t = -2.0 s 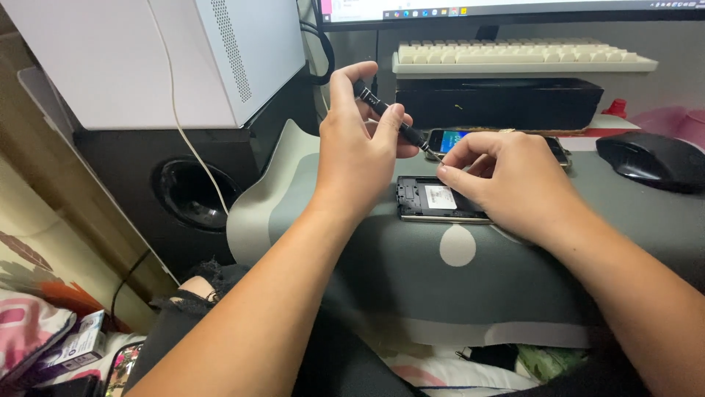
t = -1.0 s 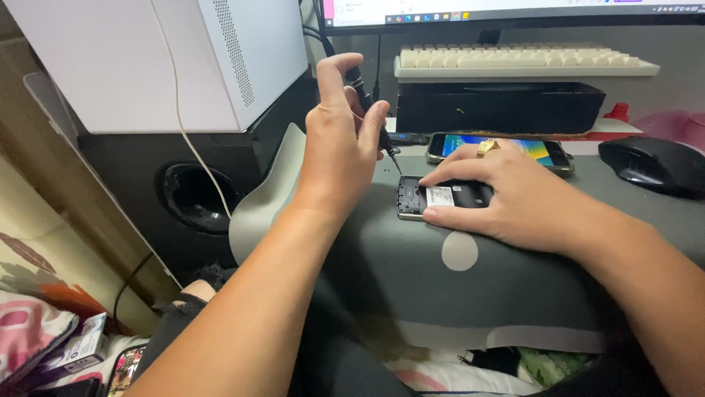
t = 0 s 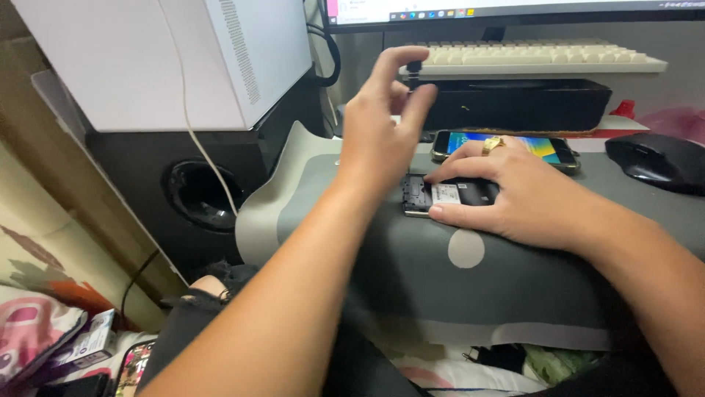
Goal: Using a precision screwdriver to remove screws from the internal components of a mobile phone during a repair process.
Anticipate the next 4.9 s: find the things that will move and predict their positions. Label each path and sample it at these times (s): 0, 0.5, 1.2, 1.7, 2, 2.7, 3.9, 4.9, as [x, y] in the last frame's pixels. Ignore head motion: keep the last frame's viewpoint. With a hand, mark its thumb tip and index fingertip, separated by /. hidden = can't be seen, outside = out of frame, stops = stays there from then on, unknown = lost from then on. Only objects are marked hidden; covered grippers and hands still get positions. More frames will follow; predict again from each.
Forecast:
black precision screwdriver: [412, 110] [411, 118] [387, 111] [355, 121] [358, 123] [410, 126] [394, 123] [402, 123]
left hand: [429, 89]/[427, 62] [415, 91]/[428, 59] [395, 101]/[387, 52] [356, 109]/[343, 76] [362, 110]/[348, 79] [417, 104]/[392, 83] [404, 102]/[394, 65] [396, 91]/[411, 57]
right hand: [436, 217]/[426, 187] [432, 216]/[424, 187] [432, 216]/[422, 187] [432, 216]/[423, 181] [434, 197]/[430, 179] [448, 180]/[453, 183] [429, 210]/[424, 188] [427, 209]/[424, 189]

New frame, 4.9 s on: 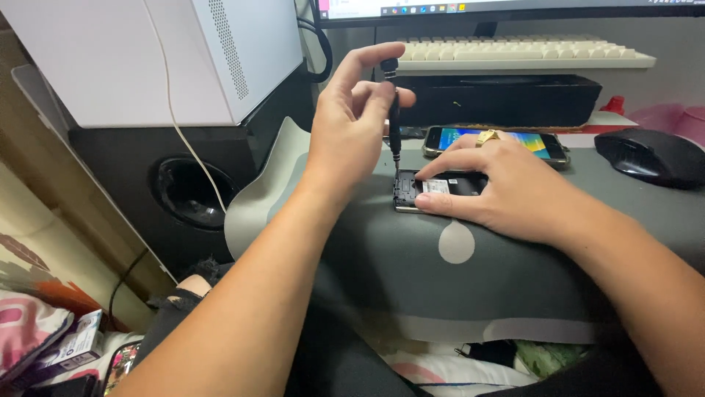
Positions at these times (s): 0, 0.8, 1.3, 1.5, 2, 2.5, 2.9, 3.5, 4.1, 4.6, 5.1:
black precision screwdriver: [393, 117] [394, 118] [397, 117] [395, 118] [397, 117] [394, 119] [396, 120] [375, 108] [372, 110] [360, 105] [352, 104]
black computer mouse: [652, 157] [652, 157] [652, 157] [652, 157] [643, 147] [633, 150] [627, 149] [636, 148] stops
left hand: [387, 85]/[402, 50] [398, 86]/[405, 55] [395, 91]/[408, 54] [388, 93]/[408, 53] [393, 98]/[410, 54] [403, 99]/[408, 60] [406, 102]/[409, 60] [378, 88]/[367, 38] [372, 91]/[361, 48] [355, 84]/[338, 45] [345, 87]/[330, 49]
right hand: [419, 203]/[417, 184] [419, 203]/[417, 184] [421, 196]/[416, 183] [421, 196]/[417, 187] [601, 149]/[609, 121] [607, 152]/[602, 128] [597, 151]/[597, 131] [607, 155]/[605, 131] [604, 157]/[600, 135] [605, 157]/[599, 135] [601, 152]/[605, 125]

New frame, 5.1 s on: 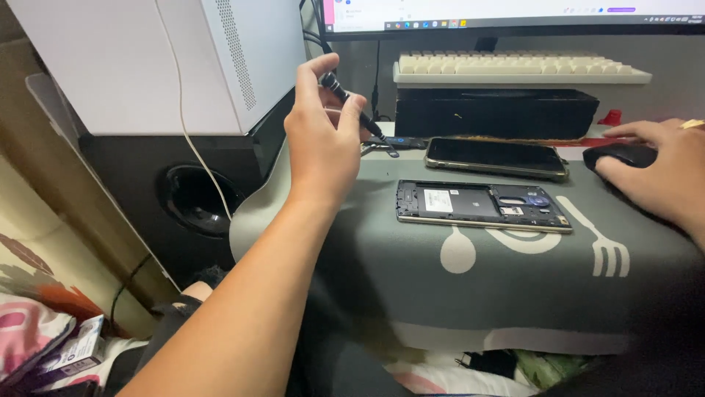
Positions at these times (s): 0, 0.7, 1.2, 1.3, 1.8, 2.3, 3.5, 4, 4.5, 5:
black precision screwdriver: [360, 115] [362, 131] [410, 125] [410, 125] [412, 125] [416, 126] [429, 123] [428, 123] [424, 122] [407, 115]
black computer mouse: [633, 160] [650, 172] stops
left hand: [353, 99]/[340, 62] [356, 116]/[351, 88] [401, 110]/[393, 75] [402, 110]/[394, 74] [406, 110]/[397, 76] [412, 111]/[403, 77] [430, 110]/[422, 71] [427, 108]/[420, 71] [422, 107]/[415, 68] [410, 98]/[400, 60]
right hand: [601, 164]/[605, 138] [458, 178]/[448, 180] [451, 173]/[459, 181] [452, 171]/[461, 179] [452, 174]/[462, 182] [453, 178]/[460, 179] [452, 181]/[463, 183] [451, 181]/[463, 186] [449, 185]/[459, 183] [442, 193]/[448, 174]

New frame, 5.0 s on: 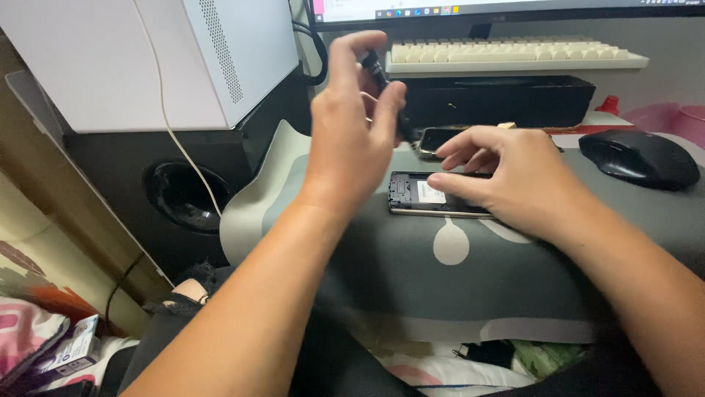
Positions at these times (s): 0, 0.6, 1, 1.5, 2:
black precision screwdriver: [393, 105] [380, 121] [390, 127] stops
left hand: [395, 87]/[383, 47] [386, 99]/[380, 60] [395, 97]/[401, 66] [394, 94]/[401, 65] [390, 91]/[408, 62]
right hand: [432, 185]/[438, 165] [419, 216]/[413, 188] [482, 141]/[491, 149] [602, 156]/[604, 126] [606, 152]/[600, 128]

